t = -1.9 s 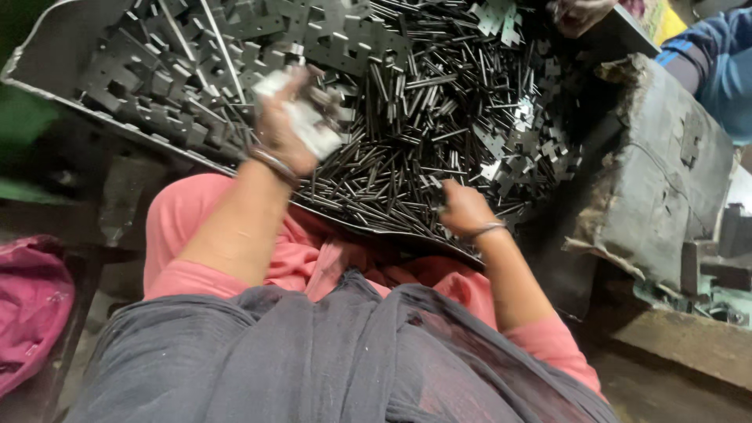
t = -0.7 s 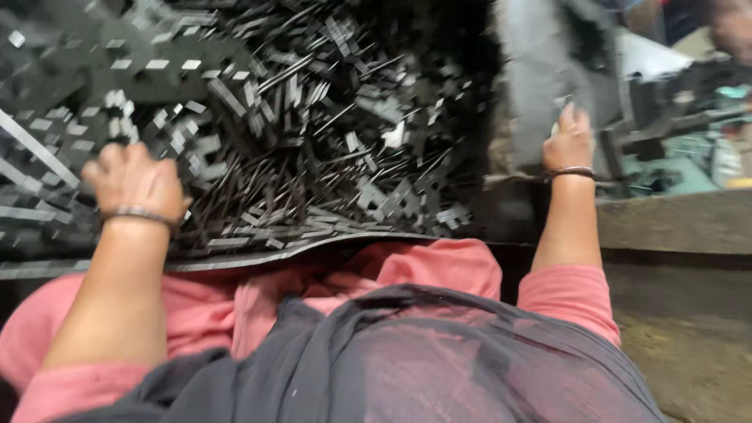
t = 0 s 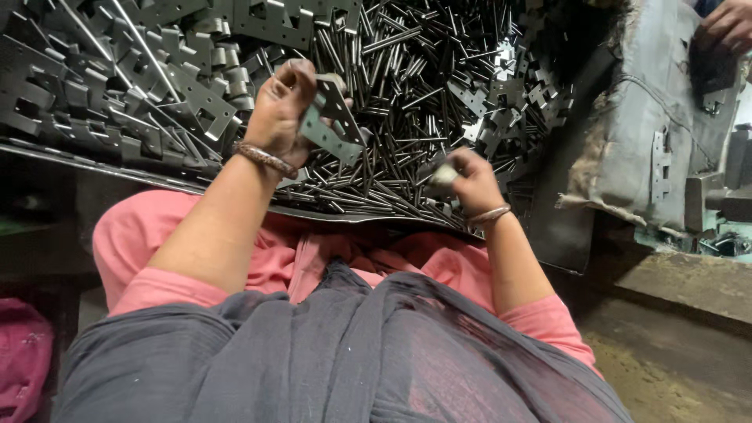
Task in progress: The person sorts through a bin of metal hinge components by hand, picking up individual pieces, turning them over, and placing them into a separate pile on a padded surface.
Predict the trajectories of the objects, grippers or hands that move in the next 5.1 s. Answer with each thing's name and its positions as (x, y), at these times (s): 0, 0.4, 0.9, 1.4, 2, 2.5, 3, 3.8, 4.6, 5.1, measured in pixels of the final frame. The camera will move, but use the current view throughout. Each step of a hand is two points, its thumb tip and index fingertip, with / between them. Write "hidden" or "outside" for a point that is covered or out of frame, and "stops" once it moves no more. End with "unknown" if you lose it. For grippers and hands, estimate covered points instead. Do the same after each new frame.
steel hinge leaf: (335, 118) (361, 153) (337, 149) (320, 105) (364, 180) (634, 138) (685, 154) hidden hidden hidden
steel hinge leaf: (437, 173) (389, 190) (431, 171) (432, 172) (370, 186) (643, 140) (696, 155) hidden hidden hidden
steel hinge leaf: hidden hidden hidden (320, 136) (320, 136) (365, 141) (293, 120) (47, 41) outside (17, 55)
left hand: (328, 86)/(323, 85) (365, 150)/(355, 138) (326, 123)/(334, 115) (308, 76)/(313, 76) (347, 123)/(383, 149) (357, 150)/(330, 110) (342, 143)/(329, 106) outside/(2, 13) outside outside
right hand: (440, 176)/(441, 164) (408, 187)/(388, 175) (440, 189)/(432, 171) (433, 192)/(432, 169) (373, 212)/(375, 177) (616, 167)/(632, 146) (577, 179)/(589, 149) (352, 241)/(342, 225) (346, 205)/(346, 201) (345, 205)/(343, 198)

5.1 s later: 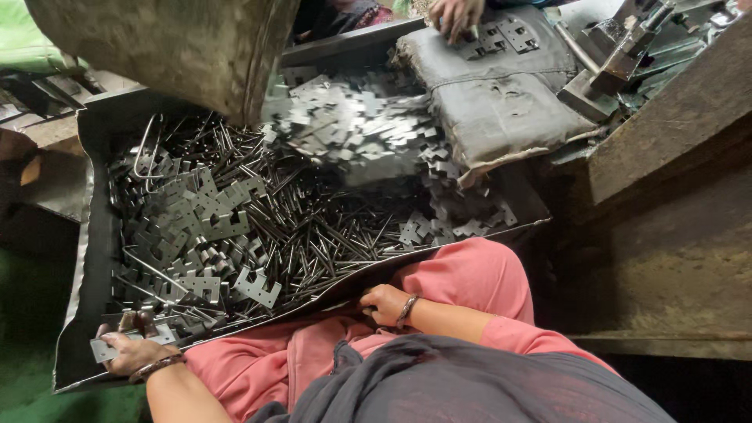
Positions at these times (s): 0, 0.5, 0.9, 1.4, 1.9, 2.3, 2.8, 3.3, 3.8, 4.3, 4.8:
steel hinge leaf: (129, 342) (138, 338) (189, 295) (292, 287) (293, 275) (295, 268) (286, 272) (313, 256) (300, 261) (298, 259) (321, 271)
left hand: (101, 333)/(100, 323) (124, 322)/(112, 322) (199, 277)/(185, 272) (304, 286)/(301, 269) (306, 274)/(298, 269) (305, 269)/(296, 266) (295, 271)/(288, 269) (312, 261)/(316, 251) (302, 263)/(304, 256) (305, 260)/(299, 258) (322, 277)/(320, 275)
right hand: (365, 311)/(362, 307) (366, 312)/(361, 308) (362, 303)/(355, 299) (387, 245)/(385, 234) (389, 243)/(389, 232) (383, 236)/(383, 228) (374, 240)/(374, 233) (395, 249)/(388, 238) (433, 159)/(434, 134) (389, 218)/(383, 193) (403, 237)/(401, 223)

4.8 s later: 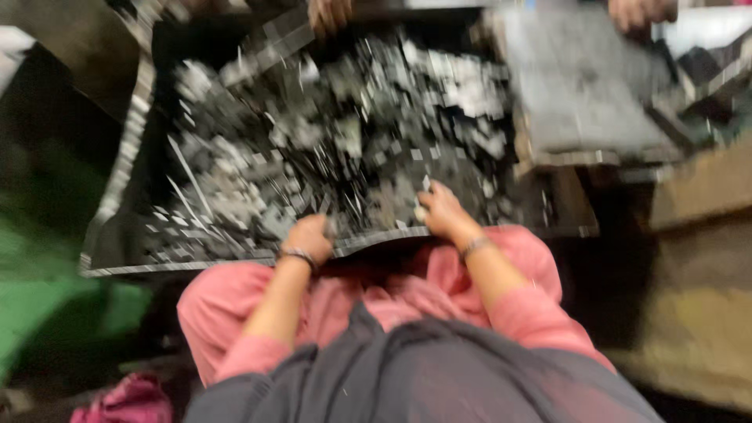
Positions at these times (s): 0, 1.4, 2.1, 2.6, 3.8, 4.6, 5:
steel hinge leaf: (329, 227) (335, 202) (352, 233) (546, 132) (608, 135) hidden hidden
steel hinge leaf: hidden (431, 205) (357, 228) (555, 127) (613, 135) hidden hidden
steel hinge leaf: hidden hidden hidden (252, 213) (343, 217) (376, 243) (579, 99)
steel hinge leaf: hidden hidden hidden hidden (417, 205) (381, 244) (590, 95)
left hand: (326, 232)/(324, 228) (348, 199)/(345, 197) (342, 217)/(373, 214) (317, 238)/(284, 200) (340, 225)/(334, 218) (364, 208)/(397, 221) (320, 240)/(293, 231)
right hand: (418, 212)/(419, 198) (441, 207)/(444, 198) (383, 233)/(376, 205) (560, 147)/(569, 122) (423, 213)/(427, 197) (376, 255)/(364, 225) (604, 123)/(609, 85)

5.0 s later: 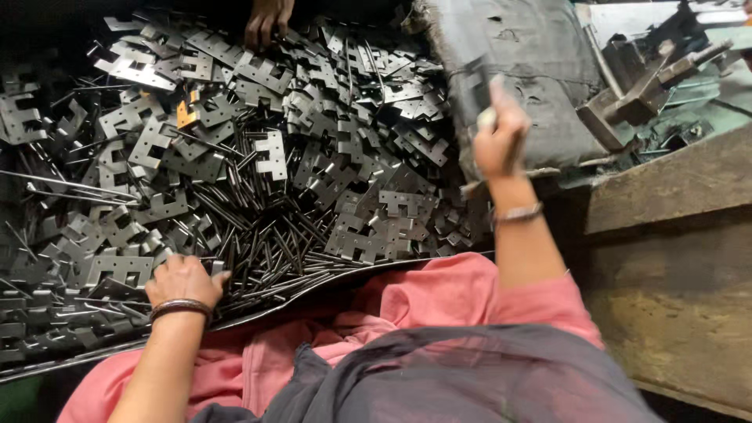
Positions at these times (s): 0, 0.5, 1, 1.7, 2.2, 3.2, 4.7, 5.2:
steel hinge leaf: (470, 90) (495, 113) (495, 113) hidden hidden hidden hidden hidden
steel hinge leaf: (478, 86) (506, 110) (506, 110) hidden hidden hidden hidden hidden
steel hinge leaf: (197, 267) (221, 252) (226, 234) (245, 250) (183, 242) (493, 104) (517, 110) hidden
steel hinge leaf: hidden (342, 207) (325, 228) (337, 226) (360, 192) (502, 99) (525, 108) hidden
steel hinge leaf: hidden hidden hidden hidden hidden hidden (244, 243) (260, 230)
left hand: (228, 268)/(193, 264) (242, 249)/(230, 249) (250, 250)/(217, 240) (239, 258)/(238, 256) (215, 250)/(205, 243) (177, 260)/(141, 264) (259, 245)/(251, 233) (264, 241)/(259, 236)
right hand: (494, 112)/(493, 76) (349, 219)/(335, 191) (351, 225)/(348, 219) (342, 236)/(334, 224) (375, 209)/(375, 179) (502, 117)/(513, 86) (366, 219)/(370, 215) (358, 228)/(350, 213)

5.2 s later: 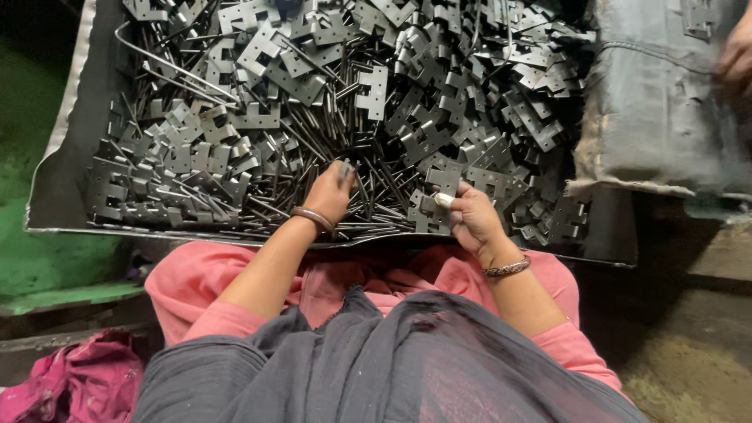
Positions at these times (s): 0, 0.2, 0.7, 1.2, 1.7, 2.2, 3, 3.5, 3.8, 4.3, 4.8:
steel hinge leaf: (345, 173) (330, 193) (379, 202) (420, 169) (695, 58) (657, 126) hidden hidden hidden hidden hidden
steel hinge leaf: (444, 179) (448, 176) (388, 192) (432, 167) (699, 61) (669, 123) hidden hidden hidden hidden hidden
steel hinge leaf: hidden hidden hidden hidden (330, 187) (249, 173) (383, 173) (377, 207) (404, 207) (414, 181) outside
steel hinge leaf: hidden hidden hidden hidden hidden (463, 165) (429, 179) (410, 180) (411, 200) (424, 174) outside
left hand: (347, 184)/(343, 178) (338, 165)/(347, 168) (384, 209)/(396, 199) (268, 186)/(247, 180) (303, 158)/(311, 179) (225, 130)/(245, 123) (384, 193)/(381, 178) (362, 169)/(388, 169) (397, 169)/(408, 189) (241, 184)/(234, 174) (250, 176)/(253, 171)
right hand: (442, 197)/(438, 180) (446, 193)/(451, 165) (399, 214)/(391, 183) (448, 188)/(441, 165) (688, 102)/(713, 59) (466, 215)/(449, 198) (444, 170)/(429, 161) (430, 193)/(416, 158) (411, 205)/(405, 171) (431, 190)/(422, 164) (745, 112)/outside

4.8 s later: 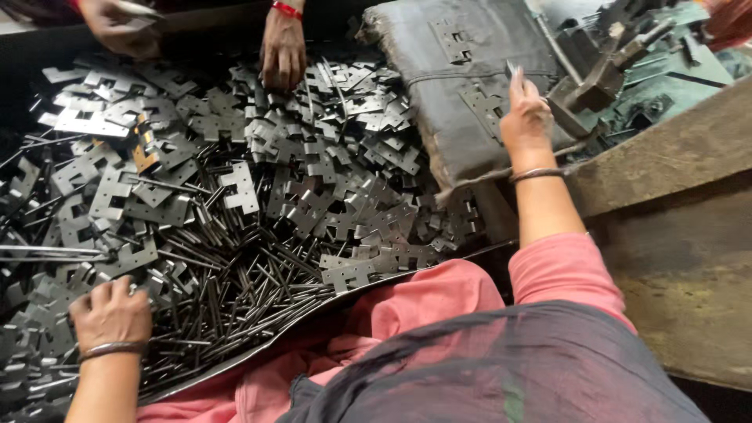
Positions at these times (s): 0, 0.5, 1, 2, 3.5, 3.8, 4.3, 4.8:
steel hinge leaf: (511, 73) (511, 126) (511, 126) hidden hidden hidden hidden hidden
steel hinge leaf: (515, 75) (519, 126) (519, 126) hidden hidden hidden hidden hidden
steel hinge leaf: hidden (156, 291) (178, 292) (271, 288) (448, 141) (448, 141) (448, 141) hidden
steel hinge leaf: hidden hidden (368, 214) (316, 244) (450, 140) (450, 140) (450, 140) hidden
steel hinge leaf: hidden hidden hidden hidden (230, 293) (251, 292) (267, 310) (296, 271)
steel hinge leaf: hidden hidden hidden hidden (364, 210) (368, 221) (310, 276) (303, 258)
left hand: (138, 307)/(140, 300) (168, 316)/(152, 299) (121, 281)/(169, 265) (252, 264)/(275, 254) (226, 312)/(219, 307) (244, 309)/(240, 297) (253, 285)/(285, 273) (286, 302)/(275, 271)
right hand: (516, 106)/(519, 68) (374, 217)/(367, 197) (393, 244)/(377, 223) (336, 257)/(327, 227) (381, 230)/(375, 213) (369, 220)/(366, 215) (334, 281)/(311, 288) (323, 283)/(304, 249)

